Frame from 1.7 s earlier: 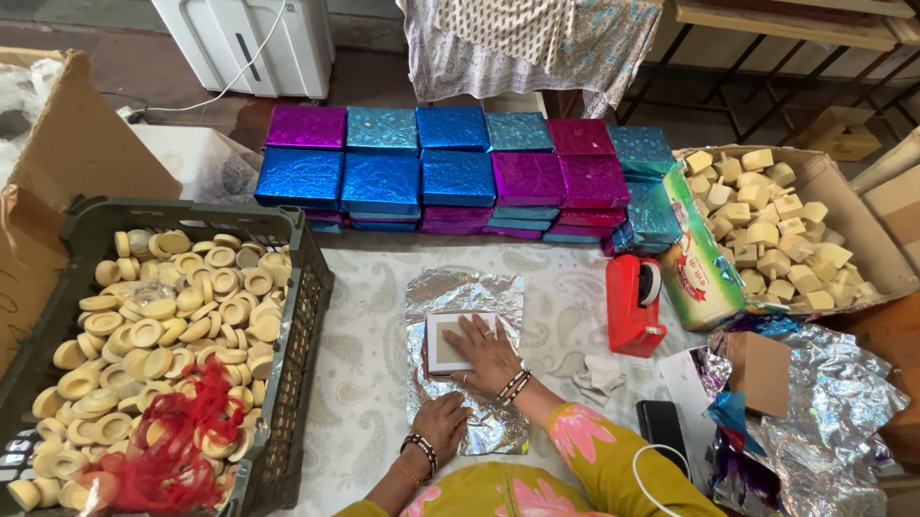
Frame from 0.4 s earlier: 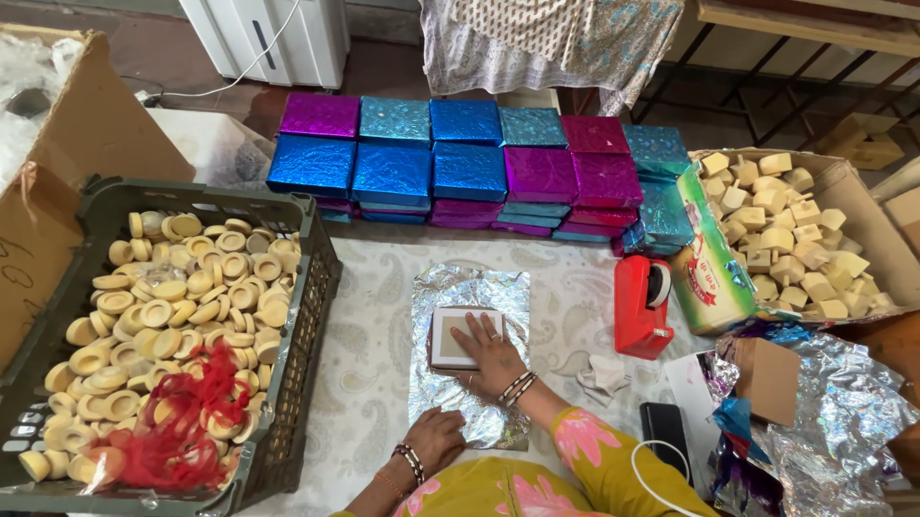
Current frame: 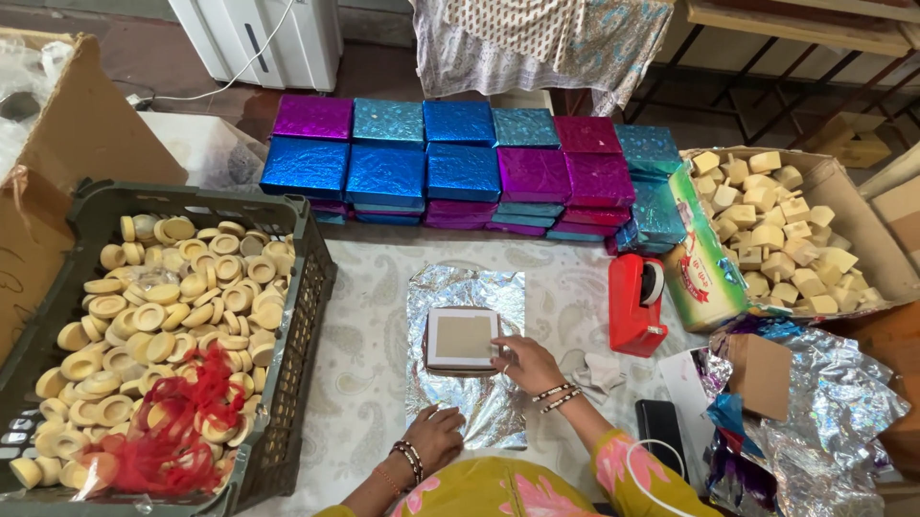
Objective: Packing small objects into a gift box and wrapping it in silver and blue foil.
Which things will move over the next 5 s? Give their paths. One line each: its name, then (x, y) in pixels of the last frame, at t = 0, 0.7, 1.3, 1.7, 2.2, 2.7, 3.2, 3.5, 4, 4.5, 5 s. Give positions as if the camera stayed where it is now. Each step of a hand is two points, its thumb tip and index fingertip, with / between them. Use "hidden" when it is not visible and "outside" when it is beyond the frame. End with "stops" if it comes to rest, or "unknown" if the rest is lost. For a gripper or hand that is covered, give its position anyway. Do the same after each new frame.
silver and blue foil wrapping sheet: (466, 359) (467, 360) (470, 328) stops
left hand: (455, 454)/(457, 444) (454, 440)/(454, 437) (461, 325)/(461, 323) (459, 357)/(447, 312) (442, 359)/(446, 345) (431, 323)/(425, 310) (474, 369)/(482, 338) (472, 368)/(477, 340) (437, 331)/(433, 306) (478, 316)/(464, 299) (450, 291)/(450, 290)
right hand: (493, 363)/(493, 343) (501, 407)/(498, 388) (505, 344)/(509, 327) (505, 324)/(509, 323) (502, 321)/(507, 321) (500, 320)/(508, 317) (529, 310)/(529, 310) (485, 344)/(481, 330) (478, 357)/(468, 334) (481, 354)/(469, 336) (485, 352)/(467, 332)

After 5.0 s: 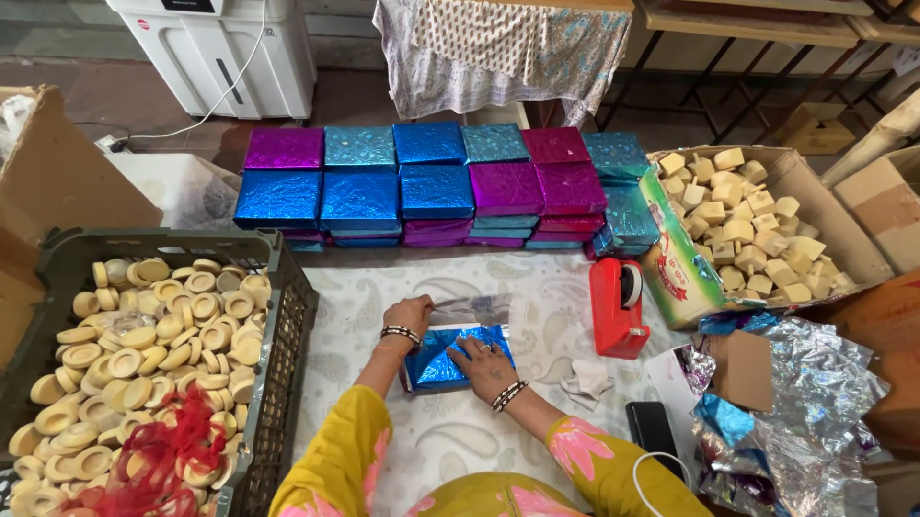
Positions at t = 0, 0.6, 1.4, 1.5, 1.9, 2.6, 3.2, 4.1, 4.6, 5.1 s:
left hand: (429, 309)/(430, 308) (447, 399)/(452, 379) (390, 366)/(388, 364) (394, 366)/(395, 361) (447, 375)/(449, 366) (444, 367)/(446, 350) stops
right hand: (468, 368)/(449, 348) (469, 372)/(458, 354) (465, 369)/(447, 348) (469, 369)/(448, 347) (471, 371)/(449, 347) (464, 317)/(458, 301) (471, 312)/(465, 279) (472, 308)/(470, 300) (470, 302)/(467, 273) (461, 310)/(457, 310)

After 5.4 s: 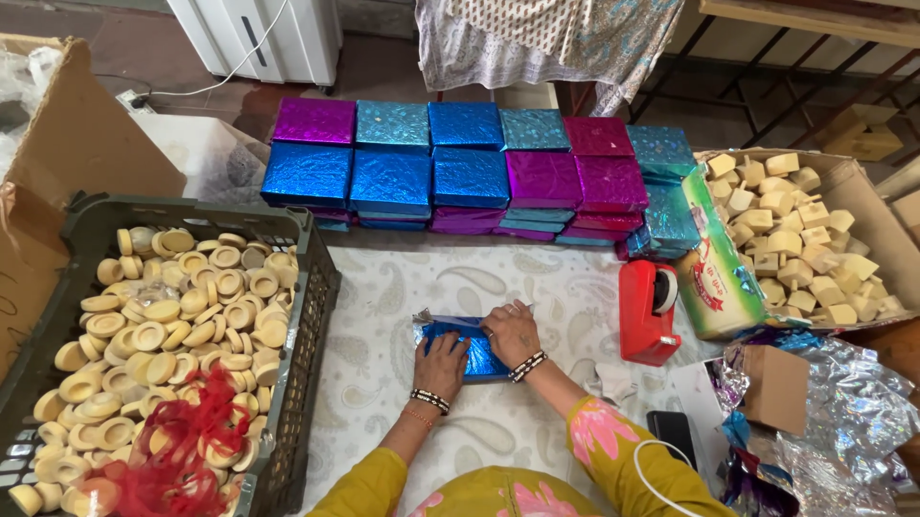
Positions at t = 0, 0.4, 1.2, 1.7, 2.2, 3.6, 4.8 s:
left hand: (466, 358)/(468, 342) (467, 357)/(468, 339) (463, 359)/(472, 336) (464, 359)/(473, 337) (464, 358)/(473, 335) (479, 383)/(481, 345) (453, 372)/(447, 339)
right hand: (491, 331)/(484, 328) (488, 343)/(482, 339) (489, 368)/(483, 346) (485, 374)/(485, 354) (492, 387)/(490, 365) (532, 380)/(512, 342) (506, 380)/(484, 351)

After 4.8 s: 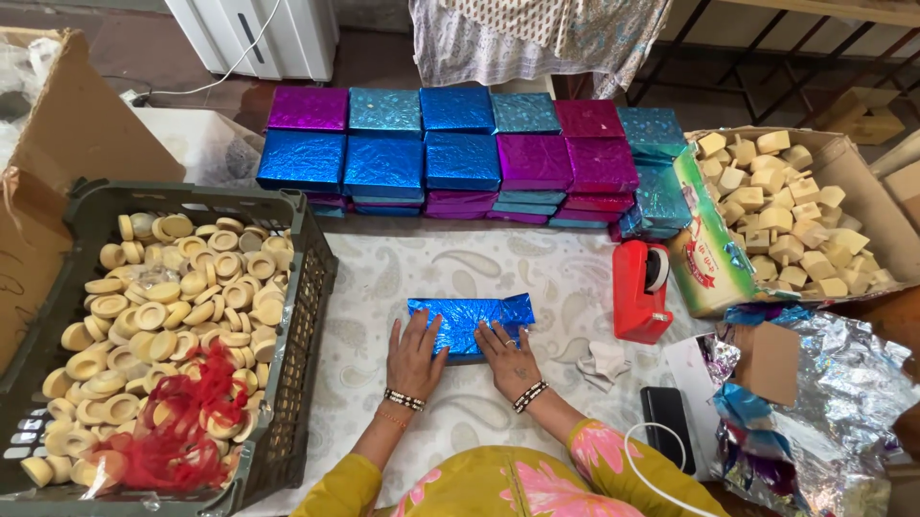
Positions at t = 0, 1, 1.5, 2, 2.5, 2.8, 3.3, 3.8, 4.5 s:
left hand: (447, 349)/(440, 317) (463, 361)/(464, 327) (469, 365)/(462, 333) (455, 362)/(444, 325) (457, 365)/(450, 334) (457, 365)/(450, 338) (455, 365)/(450, 341) (446, 332)/(440, 303) (438, 331)/(442, 315)
right hand: (499, 359)/(477, 331) (497, 369)/(485, 339) (490, 370)/(480, 337) (491, 371)/(480, 336) (491, 373)/(480, 336) (490, 374)/(480, 336) (537, 346)/(536, 323) (474, 376)/(465, 351) (460, 371)/(449, 342)

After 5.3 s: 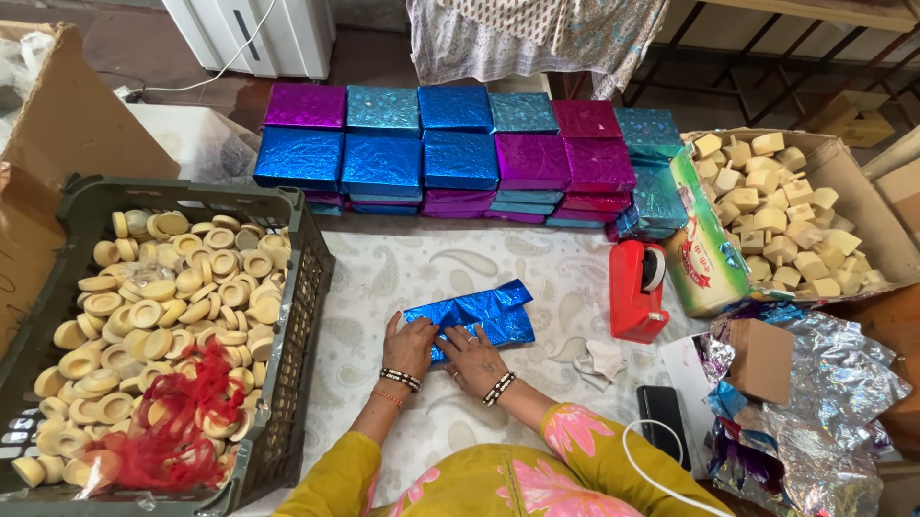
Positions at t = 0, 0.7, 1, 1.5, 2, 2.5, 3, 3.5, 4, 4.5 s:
left hand: (431, 335)/(437, 327) (449, 353)/(446, 322) stops
right hand: (449, 369)/(438, 338) (460, 368)/(451, 336) (470, 358)/(464, 334) (639, 310)/(645, 299) (660, 303)/(663, 303) (658, 298)/(655, 301) (659, 308)/(664, 302) (655, 316)/(664, 313) (667, 319)/(658, 322) (651, 319)/(649, 323)

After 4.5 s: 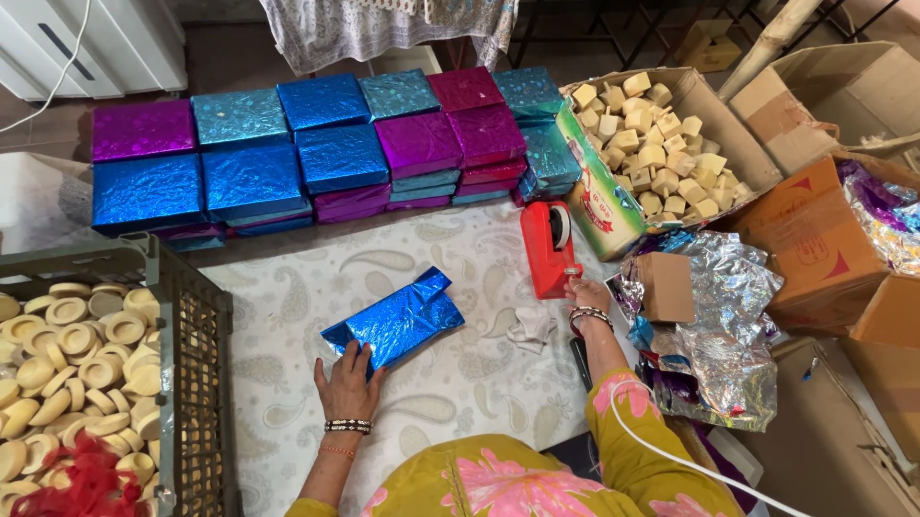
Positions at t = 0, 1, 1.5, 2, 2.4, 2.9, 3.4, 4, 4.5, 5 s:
silver and blue foil wrapping sheet: (394, 322) (391, 325) (389, 326) (387, 324) (392, 326) (405, 337) (405, 337) (407, 324) (410, 331) (411, 332)
piece of clear tape: (571, 277) (394, 334) (383, 341) (390, 345) hidden hidden hidden hidden hidden hidden
left hand: (381, 369)/(366, 345) (380, 371)/(364, 347) (380, 371)/(364, 347) (379, 371)/(363, 346) (364, 341)/(352, 319) (381, 343)/(367, 335) (390, 343)/(372, 335) (394, 349)/(381, 321) (404, 339)/(388, 310) (405, 337)/(389, 313)
right hand: (571, 278)/(570, 282) (391, 329)/(391, 331) (372, 342)/(388, 339) (383, 347)/(406, 345) (434, 353)/(444, 362) (434, 344)/(432, 343) (432, 338)/(430, 334) (436, 328)/(431, 299) (425, 336)/(426, 300) (420, 329)/(427, 305)

